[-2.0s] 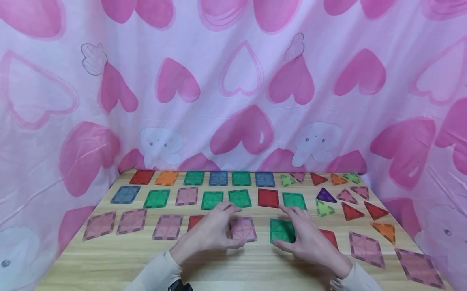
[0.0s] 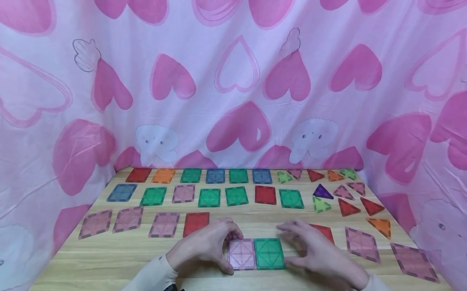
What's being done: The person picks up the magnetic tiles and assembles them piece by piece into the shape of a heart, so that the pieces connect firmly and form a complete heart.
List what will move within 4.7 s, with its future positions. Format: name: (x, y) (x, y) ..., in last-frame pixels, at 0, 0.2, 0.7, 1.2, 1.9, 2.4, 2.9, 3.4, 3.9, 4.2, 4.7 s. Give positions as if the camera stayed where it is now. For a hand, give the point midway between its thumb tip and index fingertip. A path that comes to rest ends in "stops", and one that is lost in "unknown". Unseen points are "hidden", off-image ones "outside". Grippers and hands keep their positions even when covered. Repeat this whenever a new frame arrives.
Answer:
pink square magnetic tile: (242, 254) (243, 257) (245, 257) (249, 261) (249, 261) (249, 261) (249, 261) (249, 261) (246, 263) stops
green square magnetic tile: (270, 254) (272, 257) (274, 259) (278, 264) (279, 264) (279, 264) (279, 264) (279, 264) (275, 264) stops
red square magnetic tile: (321, 237) (321, 237) (312, 237) (288, 234) (276, 235) (275, 234) (275, 234) (275, 234) (270, 235) stops
red square magnetic tile: (196, 224) (196, 224) (196, 224) (196, 224) (196, 224) (196, 224) (196, 224) (220, 229) (243, 234) stops
left hand: (239, 259) (241, 261) (240, 261) (245, 264) (245, 265) (239, 255) (197, 227) (222, 231) (244, 237) (246, 245) (245, 246)
right hand: (280, 245) (305, 234) (309, 239) (289, 233) (279, 241) (280, 241) (280, 241) (280, 241) (276, 241) (282, 237) (343, 228)

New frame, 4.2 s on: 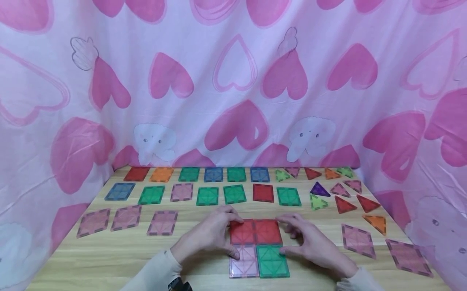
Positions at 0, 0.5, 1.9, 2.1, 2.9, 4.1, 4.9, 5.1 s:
pink square magnetic tile: (359, 242) (359, 242) hidden (299, 227) (269, 231) (270, 232) (283, 213) (285, 214)
right hand: (279, 234) (339, 225) unknown

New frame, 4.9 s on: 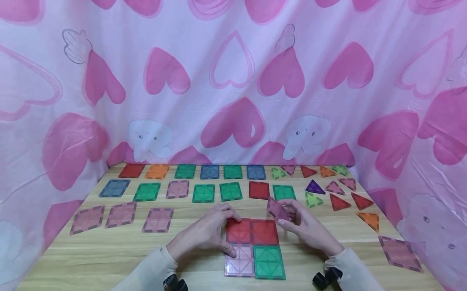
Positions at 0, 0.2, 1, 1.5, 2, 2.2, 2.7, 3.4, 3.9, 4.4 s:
pink square magnetic tile: (279, 210) (281, 211) (284, 222) stops
right hand: (278, 211) (280, 209) (282, 224) (277, 226) (277, 226) (279, 223) (298, 208) (387, 213) (393, 252) unknown

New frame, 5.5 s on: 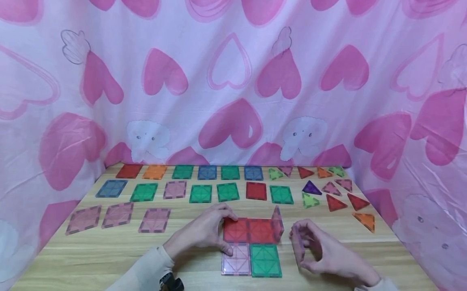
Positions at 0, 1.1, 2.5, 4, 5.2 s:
pink square magnetic tile: (297, 247) (289, 253) (284, 251) (283, 251) (291, 248)
red square magnetic tile: (256, 191) (256, 191) (255, 203) (256, 204) (267, 211)
left hand: (238, 239) (252, 216) (257, 209) (255, 209) (266, 218)
right hand: (300, 248) (288, 258) (284, 247) (283, 246) (289, 243)

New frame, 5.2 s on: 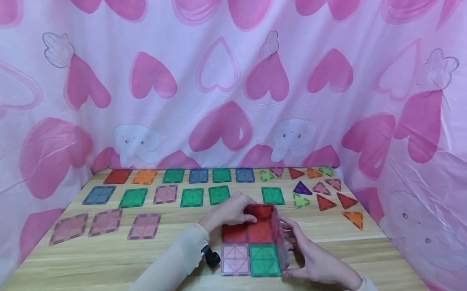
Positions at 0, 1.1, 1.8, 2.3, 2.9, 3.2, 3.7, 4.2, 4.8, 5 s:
green square magnetic tile: (273, 196) (267, 196) (255, 196) (243, 181) (229, 207) (231, 209) (235, 210) stops
green square magnetic tile: (220, 194) (220, 194) (220, 194) (220, 194) (220, 194) (220, 194) (220, 194) (220, 195) (215, 206) (212, 202)
left hand: (258, 219) (259, 202) (258, 199) (241, 185) (227, 209) (230, 212) (232, 213) (222, 209) (219, 208) (215, 204)

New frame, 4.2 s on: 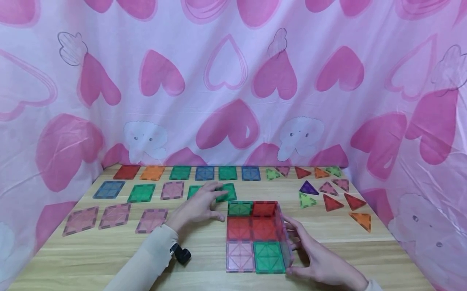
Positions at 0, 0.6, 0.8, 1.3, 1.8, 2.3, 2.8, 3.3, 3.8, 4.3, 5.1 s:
pink square magnetic tile: (241, 256) (241, 256) (241, 256) (241, 256) (241, 256) (240, 248) (238, 239) stops
green square magnetic tile: (269, 256) (269, 256) (269, 256) (269, 256) (269, 256) (268, 248) (265, 238) stops
red square magnetic tile: (264, 228) (264, 228) (264, 228) (264, 228) (264, 228) (264, 222) (260, 214) stops
red square magnetic tile: (239, 228) (239, 228) (239, 228) (239, 228) (239, 228) (239, 221) (237, 214) stops
pink square magnetic tile: (279, 221) (279, 221) (279, 221) (279, 221) (279, 221) (277, 214) (273, 207) stops
pink square magnetic tile: (286, 245) (286, 245) (286, 245) (286, 245) (286, 245) (283, 237) (280, 227) stops
red square magnetic tile: (263, 209) (263, 209) (263, 209) (263, 209) (263, 209) (262, 203) (259, 196) stops
green square magnetic tile: (240, 209) (240, 209) (240, 209) (240, 209) (240, 209) (239, 203) (236, 197) stops
green square magnetic tile: (225, 192) (220, 203) (217, 199) (209, 214) (220, 220) (226, 214) (224, 207) stops
green square magnetic tile: (197, 193) (197, 193) (197, 193) (197, 193) (197, 193) (197, 193) (197, 193) (202, 200) (205, 214) (217, 230) (225, 230)
left hand: (227, 206) (224, 206) (221, 201) (213, 215) (221, 222) (226, 215) (217, 199) (208, 207) (209, 212) (218, 231) (223, 231)
right hand: (285, 243) (285, 242) (285, 242) (285, 241) (285, 242) (282, 236) (281, 228) stops

